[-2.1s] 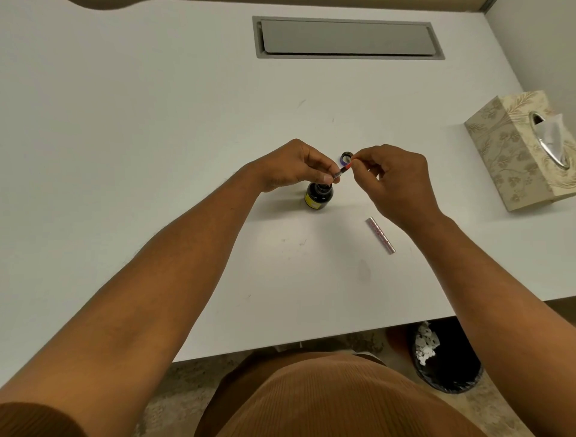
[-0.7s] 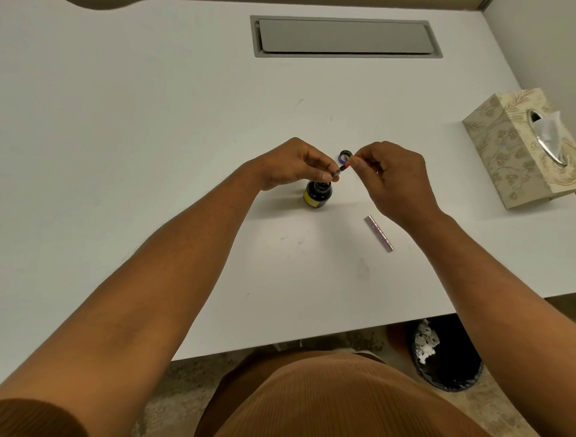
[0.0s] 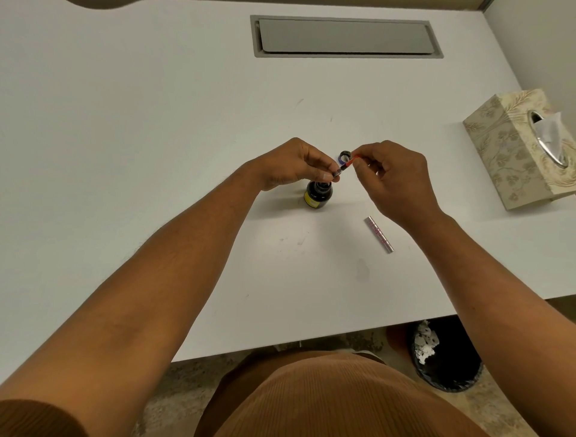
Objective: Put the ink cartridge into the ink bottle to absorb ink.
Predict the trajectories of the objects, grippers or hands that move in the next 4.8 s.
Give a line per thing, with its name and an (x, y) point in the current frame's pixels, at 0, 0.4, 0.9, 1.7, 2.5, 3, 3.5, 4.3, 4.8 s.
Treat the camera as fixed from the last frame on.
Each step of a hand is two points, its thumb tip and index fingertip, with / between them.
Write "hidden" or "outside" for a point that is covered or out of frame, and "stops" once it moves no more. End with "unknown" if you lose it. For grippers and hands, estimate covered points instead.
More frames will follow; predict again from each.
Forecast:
right hand: (361, 160)/(355, 157) (356, 157)/(357, 164) (355, 153)/(355, 158) (355, 152)/(355, 157) (355, 153)/(355, 158) (352, 157)/(360, 166) stops

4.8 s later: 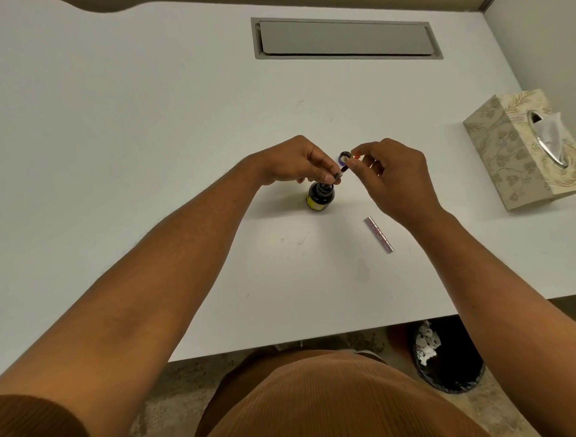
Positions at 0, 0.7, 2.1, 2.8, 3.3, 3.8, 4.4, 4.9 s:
ink cartridge with pink nib and red end: (340, 173) (339, 173) (346, 170) (347, 169) (348, 171) (351, 174) (361, 182) (366, 188)
left hand: (331, 179)/(339, 174) (330, 179)/(338, 174) (339, 175)/(346, 169) (338, 176)/(344, 168) (339, 178)/(347, 170) (340, 181)/(347, 171) (312, 161)/(314, 166) (329, 185)/(333, 197)
right hand: (353, 159)/(354, 155) (349, 157)/(356, 163) (359, 148)/(362, 157) (360, 147)/(367, 159) (360, 151)/(367, 162) (368, 159)/(367, 164) (383, 177)/(381, 177) (390, 193)/(390, 191)

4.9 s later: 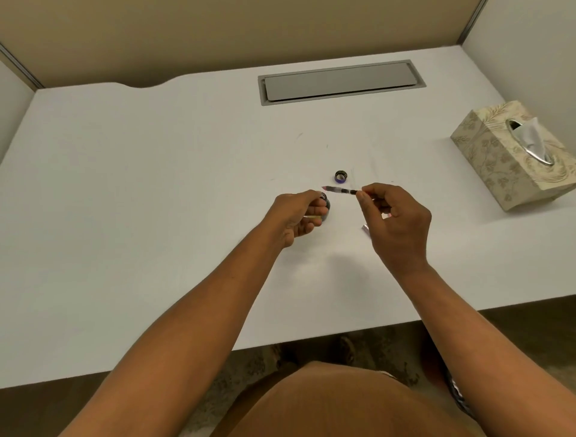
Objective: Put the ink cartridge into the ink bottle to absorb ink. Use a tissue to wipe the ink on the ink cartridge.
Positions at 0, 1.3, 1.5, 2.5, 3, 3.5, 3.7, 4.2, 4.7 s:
ink cartridge with pink nib and red end: (346, 191) (364, 196) (379, 190) (428, 170) (420, 165) (402, 163) (394, 161) (361, 174) (344, 183)
white tissue: (531, 138) (531, 138) (531, 138) (535, 134) (540, 124) (463, 122) (422, 136) (377, 146) (355, 158)
left hand: (320, 194)/(325, 204) (348, 178)/(355, 186) (367, 172)/(374, 179) (421, 151)/(427, 157) (416, 145)/(420, 153) (401, 143)/(405, 148) (388, 137)/(391, 144) (364, 166)/(364, 166) (342, 173)/(350, 177)
right hand: (365, 193)/(366, 191) (420, 192)/(414, 194) (470, 161)/(462, 161) (547, 140)/(549, 137) (561, 117)/(556, 122) (486, 109)/(482, 113) (448, 121)/(445, 124) (397, 137)/(396, 140) (371, 141)/(363, 157)

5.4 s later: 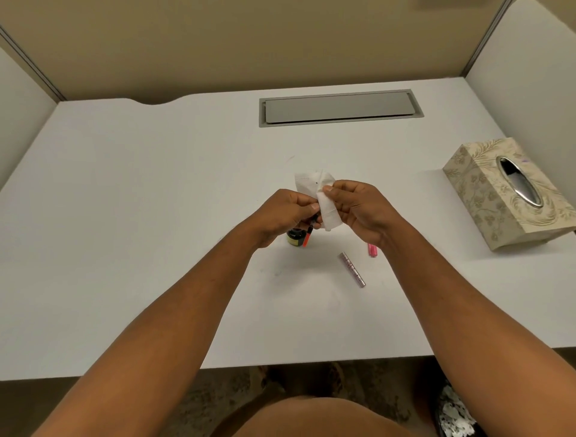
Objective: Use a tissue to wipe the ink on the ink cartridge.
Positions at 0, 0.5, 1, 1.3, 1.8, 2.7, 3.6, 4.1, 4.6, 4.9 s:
ink cartridge with pink nib and red end: (312, 221) (311, 219) (314, 215) (316, 213) (317, 213) (312, 215) (315, 211) (321, 212) (313, 227) (313, 214)
white tissue: (320, 196) (324, 194) (339, 188) (331, 190) (334, 192) (335, 194) (329, 213) (333, 205) (336, 214) (349, 195)
left hand: (315, 208)/(323, 216) (316, 206)/(322, 210) (316, 209)/(319, 213) (318, 206)/(323, 210) (321, 208)/(325, 214) (316, 211)/(318, 210) (314, 217)/(317, 215) (315, 215)/(318, 216) (317, 222)/(320, 226) (316, 209)/(320, 217)
right hand: (323, 191)/(323, 195) (325, 186)/(326, 191) (347, 177)/(345, 175) (337, 187)/(332, 184) (340, 191)/(331, 186) (344, 183)/(341, 185) (331, 207)/(332, 209) (339, 198)/(335, 197) (337, 206)/(333, 207) (357, 189)/(355, 191)

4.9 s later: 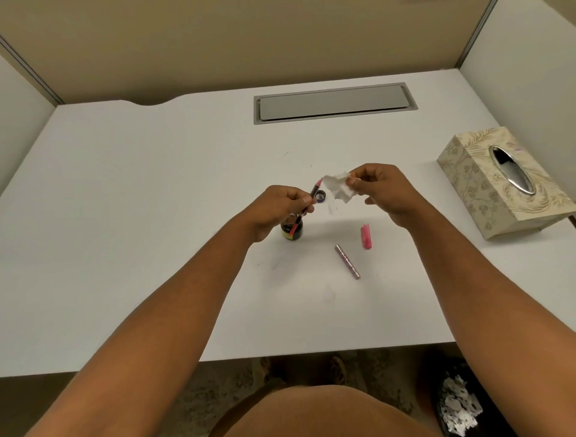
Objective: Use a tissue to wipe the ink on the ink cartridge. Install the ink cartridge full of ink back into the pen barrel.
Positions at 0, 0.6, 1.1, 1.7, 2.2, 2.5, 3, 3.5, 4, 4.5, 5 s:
ink cartridge with pink nib and red end: (306, 206) (312, 196) (321, 209) (316, 204) (324, 203) (320, 198) (311, 187) (322, 187) (320, 188) stops
white tissue: (339, 187) (326, 211) (333, 215) (326, 206) (335, 204) (332, 197) (322, 185) (335, 193) (332, 203) stops
silver-pink pen barrel: (347, 261) (347, 261) (347, 261) (347, 261) (346, 259) (355, 240) (345, 221) (345, 209) (348, 203) stops
left hand: (308, 202)/(313, 209) (313, 188)/(322, 192) (321, 201)/(326, 203) (317, 197)/(321, 199) (325, 194)/(325, 196) (320, 189)/(320, 191) (309, 178)/(309, 183) (326, 186)/(324, 189) (327, 191)/(327, 194) (323, 184)/(323, 192) (325, 185)/(324, 194)
right hand: (349, 181)/(347, 183) (331, 206)/(330, 206) (330, 202)/(335, 199) (359, 242)/(360, 246) (349, 260)/(354, 263) (357, 247)/(361, 248) (347, 225)/(351, 228) (346, 210)/(348, 214) (350, 204)/(350, 208) (348, 197)/(354, 201) (352, 200)/(355, 203)

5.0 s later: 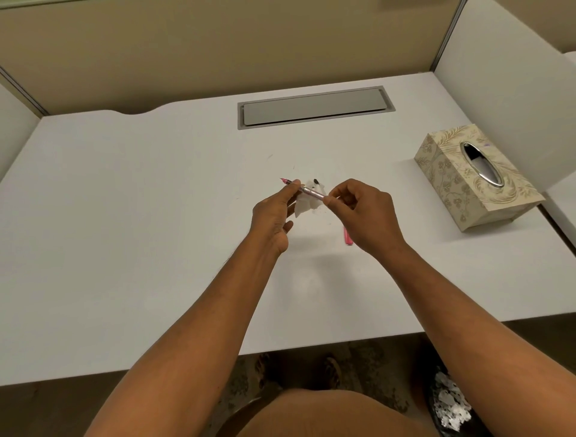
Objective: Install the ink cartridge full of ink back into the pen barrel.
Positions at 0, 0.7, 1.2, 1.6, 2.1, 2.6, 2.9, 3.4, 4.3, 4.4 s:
right hand: (327, 197)/(331, 199) (331, 192)/(336, 205) (337, 198)/(338, 198) (339, 189)/(335, 209) (338, 203)/(339, 199) (327, 202)/(335, 193) (337, 198)/(336, 207) (328, 207)/(337, 192) (339, 203)/(339, 200) (342, 198)/(341, 209)

